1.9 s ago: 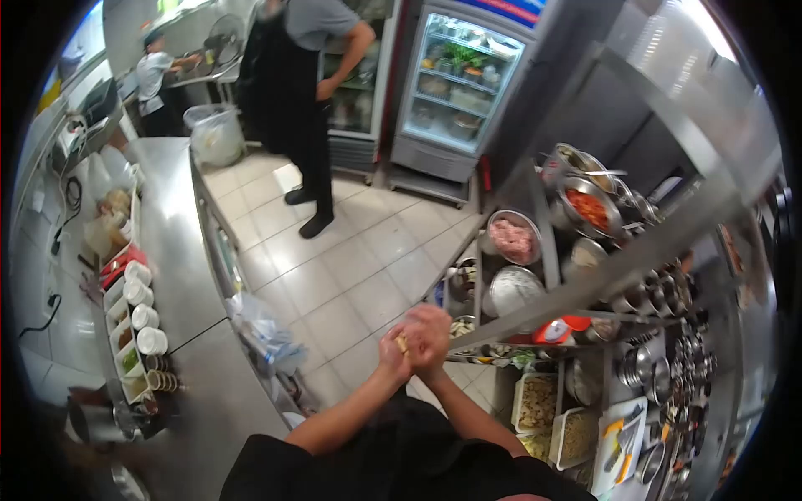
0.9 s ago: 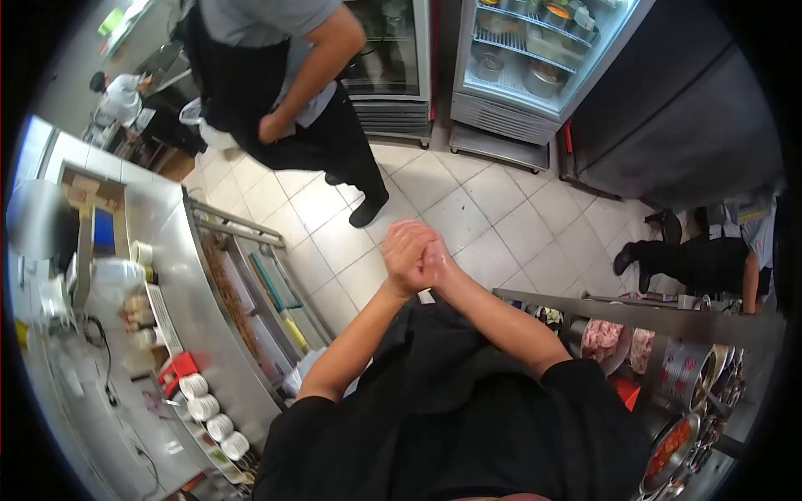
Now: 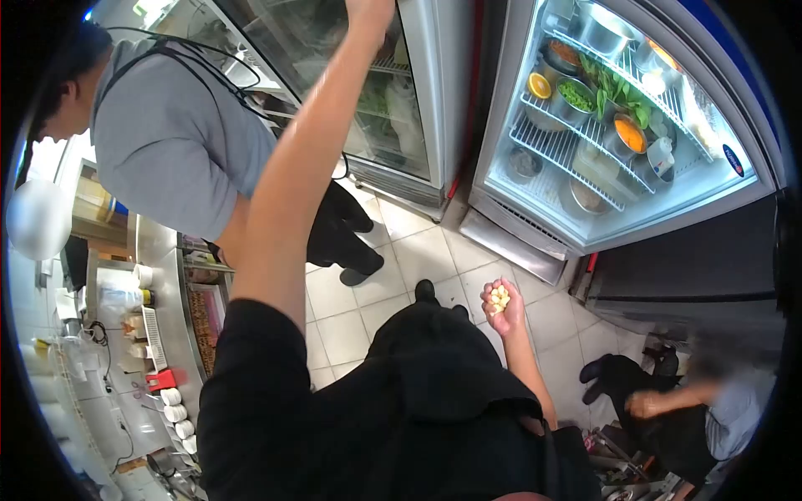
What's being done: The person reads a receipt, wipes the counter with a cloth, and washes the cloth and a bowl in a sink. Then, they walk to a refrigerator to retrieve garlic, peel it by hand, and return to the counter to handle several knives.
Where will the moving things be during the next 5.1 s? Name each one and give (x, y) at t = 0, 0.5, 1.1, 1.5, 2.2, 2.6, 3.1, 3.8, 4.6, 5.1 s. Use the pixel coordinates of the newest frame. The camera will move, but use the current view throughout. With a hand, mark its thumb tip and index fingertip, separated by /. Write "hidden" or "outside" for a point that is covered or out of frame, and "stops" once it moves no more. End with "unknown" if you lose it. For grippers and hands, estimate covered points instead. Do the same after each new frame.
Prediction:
handful of peeled garlic cloves: (499, 298) (509, 260) (517, 220) (518, 244) (496, 189) (454, 168) (357, 311) (276, 434) (210, 443) (202, 449)
glass refrigerator door: (351, 88) (314, 91) (268, 99) stops
small clear plastic bag: hidden hidden hidden hidden hidden hidden hidden hidden (108, 315) (158, 418)

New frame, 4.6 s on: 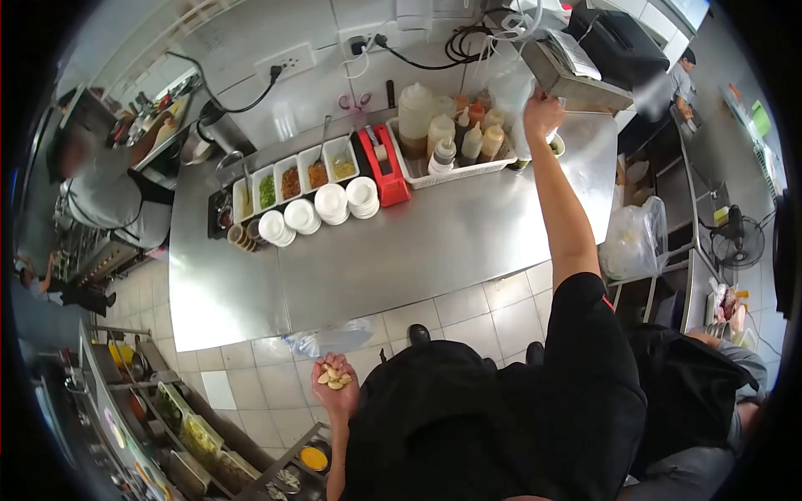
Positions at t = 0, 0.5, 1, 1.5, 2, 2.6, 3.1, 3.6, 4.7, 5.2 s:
handful of peeled garlic cloves: (332, 376) (303, 338) (325, 337) (348, 335) (366, 435) (386, 470) hidden hidden hidden outside
small clear plastic bag: (516, 90) (330, 210) (294, 260) (294, 260) (354, 401) (386, 465) (358, 470) (319, 478) outside outside
left hand: (315, 362)/(320, 364) (289, 326)/(291, 324) (302, 289)/(304, 286) (326, 301)/(330, 298) (352, 379)/(354, 377) (363, 492)/(382, 489) (352, 460)/(373, 456) (323, 449)/(353, 437) outside outside
right hand: (535, 86)/(542, 97) (369, 274)/(360, 273) (315, 280)/(298, 285) (362, 321)/(352, 314) (382, 423)/(371, 424) (396, 472)/(392, 465) (367, 488)/(386, 482) (329, 464)/(332, 463) outside outside

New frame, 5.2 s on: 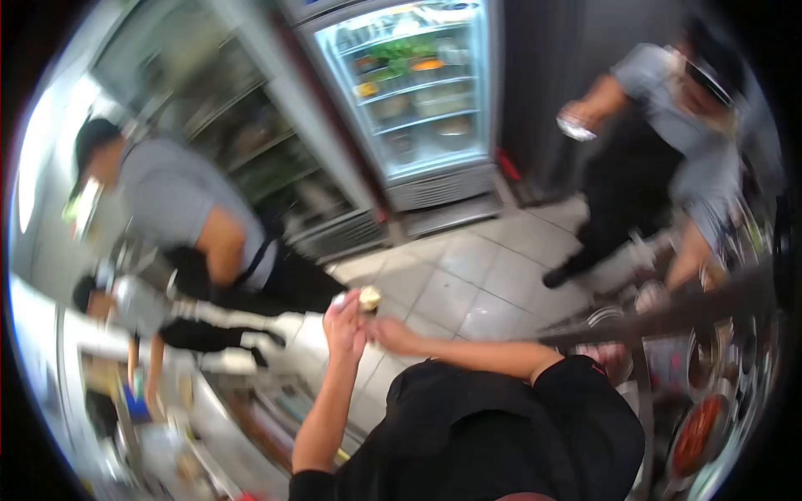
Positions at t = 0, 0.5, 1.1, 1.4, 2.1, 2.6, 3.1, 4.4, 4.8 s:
handful of peeled garlic cloves: (370, 298) (446, 405) (522, 480) outside outside hidden hidden hidden hidden
small clear plastic bag: (360, 302) (445, 401) (522, 487) outside outside (683, 497) hidden hidden hidden
left hand: (358, 305)/(358, 296) (438, 389)/(438, 392) outside/(511, 491) outside outside (680, 494)/(685, 492) unknown
right hand: (363, 326)/(363, 320) (453, 400)/(455, 416) (512, 486)/(514, 485) outside outside (674, 500)/(678, 498) unknown

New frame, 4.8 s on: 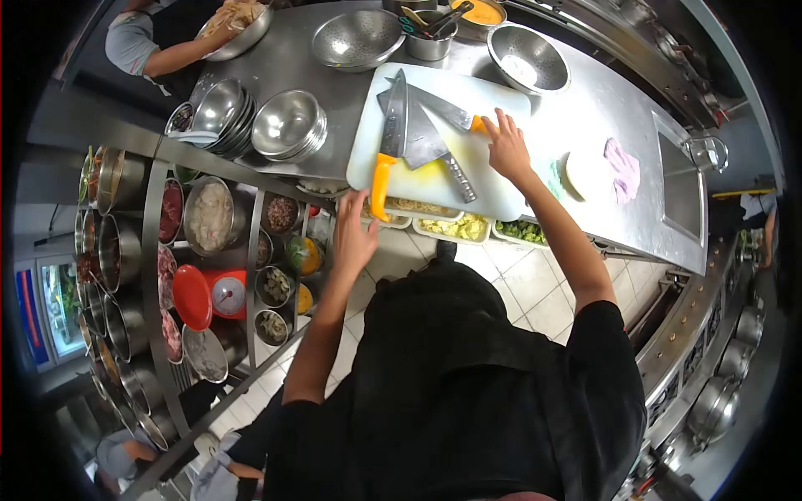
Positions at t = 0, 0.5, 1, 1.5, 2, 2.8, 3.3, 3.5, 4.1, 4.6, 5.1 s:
long yellow-handled chef's knife: (391, 140) (381, 126) (374, 127) (374, 127) (374, 127) (374, 127) (374, 127) (380, 125) (463, 147) (496, 171) (503, 157)
yellow-handled chef's knife: (456, 115) (510, 118) (534, 209) (544, 200) (550, 238) (511, 215) (505, 169) (482, 134) (486, 143) stops
steel cleaver: (429, 144) (429, 144) (429, 144) (420, 136) (401, 142) stops
left hand: (373, 222)/(366, 194) (370, 180)/(366, 150) (410, 159)/(419, 138) (467, 201)/(481, 191) (494, 179)/(502, 174) (498, 174)/(527, 155) (358, 183)/(352, 152) (349, 185)/(345, 154) (396, 220)/(431, 201) (446, 233)/(465, 199) (456, 231)/(476, 220)
right hand: (493, 146)/(485, 124) (536, 152)/(537, 135) (535, 252)/(550, 240) (540, 244)/(553, 225) (560, 267)/(552, 271) (543, 259)/(538, 274) (520, 184)/(520, 194) (502, 153)/(506, 151) (525, 97)/(511, 101) (562, 125)/(550, 129) (535, 154)/(521, 146)

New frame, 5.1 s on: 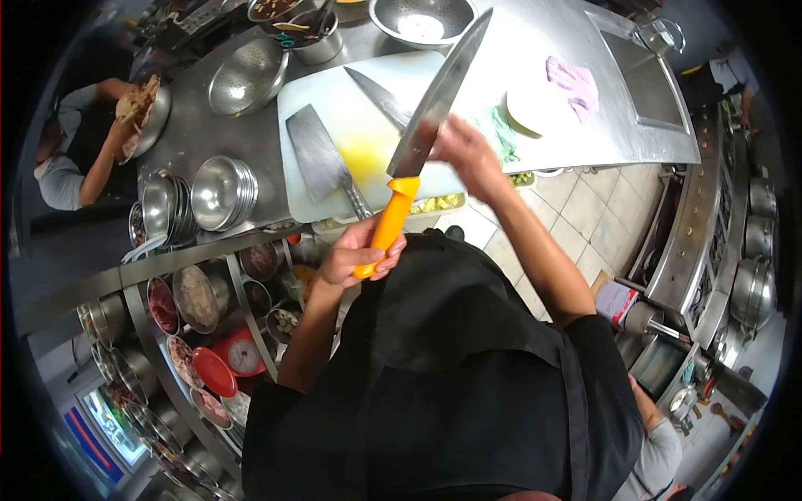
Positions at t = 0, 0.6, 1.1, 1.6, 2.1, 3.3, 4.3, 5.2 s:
long yellow-handled chef's knife: (420, 138) (384, 158) (367, 199) (375, 183) (373, 183) (519, 212) (496, 156) (512, 208)
left hand: (382, 252)/(406, 226) (241, 126)/(316, 58) (246, 178)/(284, 107) (298, 148)/(303, 112) (304, 159)/(308, 124) (430, 185)/(436, 195) (482, 220)/(487, 186) (437, 163)/(457, 155)
right hand: (442, 128)/(428, 122) (435, 200)/(443, 215) (426, 231)/(437, 241) (438, 219)/(453, 224) (440, 221)/(453, 228) (527, 226)/(532, 240) (500, 222)/(504, 192) (542, 255)/(522, 256)

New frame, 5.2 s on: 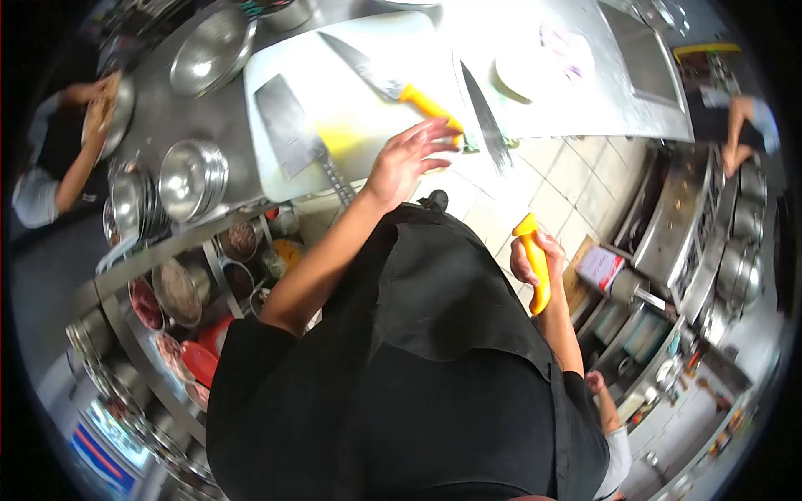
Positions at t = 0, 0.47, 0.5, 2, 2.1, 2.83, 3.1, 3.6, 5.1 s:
long yellow-handled chef's knife: (505, 182) (392, 166) (388, 165) (388, 98) (388, 98) hidden hidden hidden hidden
left hand: (423, 134)/(445, 125) (300, 147)/(334, 99) (296, 148)/(329, 100) (401, 362)/(406, 351) (417, 375)/(416, 363) (338, 468)/(340, 466) (332, 476)/(338, 476) (301, 491)/(302, 490) outside
right hand: (537, 233)/(516, 233) (484, 223)/(467, 232) (482, 222)/(464, 231) (426, 306)/(412, 300) (424, 303)/(415, 297) (324, 402)/(321, 402) (321, 466)/(322, 465) outside/(291, 497) (263, 474)/(262, 470)

